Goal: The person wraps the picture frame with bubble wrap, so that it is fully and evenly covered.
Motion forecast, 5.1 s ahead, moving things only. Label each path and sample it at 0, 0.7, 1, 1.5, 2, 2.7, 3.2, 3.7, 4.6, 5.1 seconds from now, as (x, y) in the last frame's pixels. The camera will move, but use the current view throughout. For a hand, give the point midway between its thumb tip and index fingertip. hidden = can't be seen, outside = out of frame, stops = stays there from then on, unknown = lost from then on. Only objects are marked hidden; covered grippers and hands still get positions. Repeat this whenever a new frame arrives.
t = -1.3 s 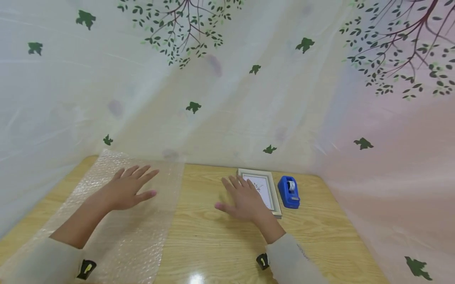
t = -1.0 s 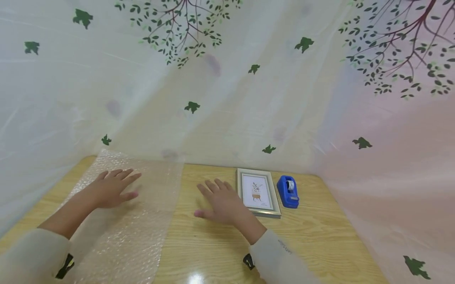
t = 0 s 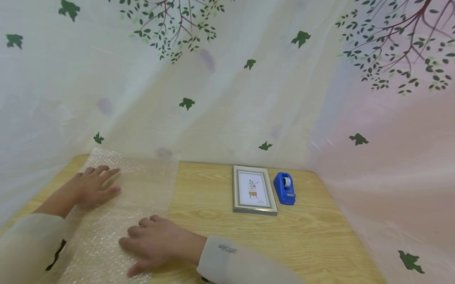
clear bubble wrap sheet: (117, 210) (121, 210) (123, 210) (128, 210) (134, 210) (145, 210) (153, 210) (160, 210) (172, 212) (179, 212)
left hand: (121, 179) (125, 183) (126, 183) (130, 184) (135, 184) (146, 185) (154, 186) (160, 186) (170, 187) (177, 188)
right hand: (124, 260) (125, 265) (129, 266) (134, 266) (141, 266) (152, 265) (161, 265) (170, 265) (185, 264) (196, 265)

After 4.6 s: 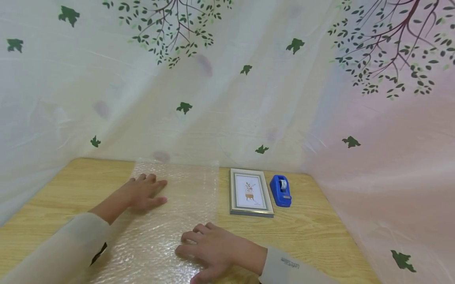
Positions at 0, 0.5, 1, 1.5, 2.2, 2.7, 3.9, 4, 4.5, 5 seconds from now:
clear bubble wrap sheet: (169, 214) (177, 214) (183, 214) (182, 213) (181, 213) (179, 213) (172, 215) stops
left hand: (167, 190) (174, 190) (180, 191) (178, 191) (169, 194) (163, 198) (152, 205) (151, 205) (149, 208) (148, 210)
right hand: (183, 266) (194, 267) (202, 265) (203, 264) (204, 264) (204, 263) (214, 249) (214, 248) (217, 242) (219, 239)

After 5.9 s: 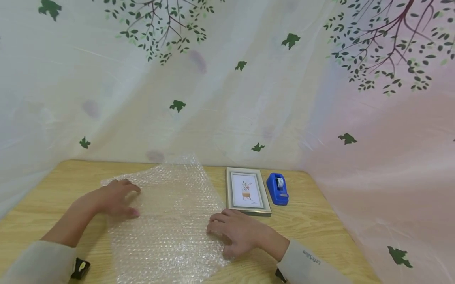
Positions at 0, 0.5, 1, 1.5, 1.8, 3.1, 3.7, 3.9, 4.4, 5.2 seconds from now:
right hand: (216, 241) (215, 241) (215, 241) (221, 228) (227, 210) (254, 165) (258, 167) (258, 169) (257, 173) (255, 175)

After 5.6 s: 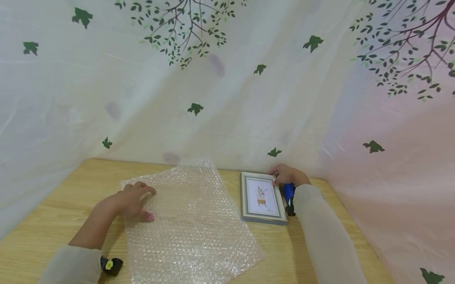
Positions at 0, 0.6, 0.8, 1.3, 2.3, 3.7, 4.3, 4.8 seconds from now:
silver picture frame: (262, 197) (262, 196) (262, 196) (263, 194) (264, 191) (251, 180) (223, 189) (200, 203)
right hand: (271, 181) (270, 179) (271, 177) (273, 169) (278, 160) (274, 150) (246, 158) (223, 170)

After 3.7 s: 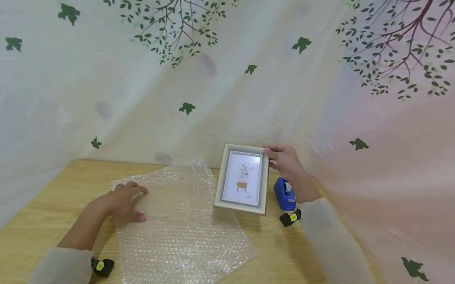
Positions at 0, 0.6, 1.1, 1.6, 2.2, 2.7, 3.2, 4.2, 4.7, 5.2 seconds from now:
silver picture frame: (242, 178) (215, 187) (193, 202) (181, 213) stops
right hand: (265, 148) (238, 156) (215, 169) (203, 178) (199, 179) (197, 180) (199, 180) (200, 181) (199, 184) (198, 192)

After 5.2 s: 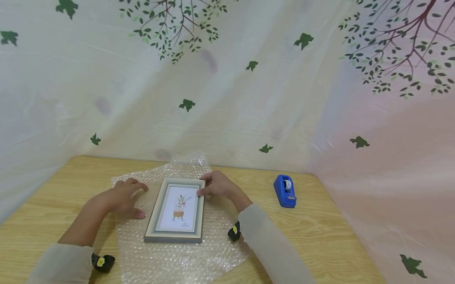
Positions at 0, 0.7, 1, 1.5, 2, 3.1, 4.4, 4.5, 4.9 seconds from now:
clear bubble wrap sheet: (176, 216) (176, 216) (176, 216) (176, 216) (176, 216) (176, 216) (169, 220) (168, 220) (166, 220)
right hand: (198, 189) (197, 196) (197, 197) (199, 194) (210, 193) (235, 226) (195, 204) (191, 204) (177, 207)

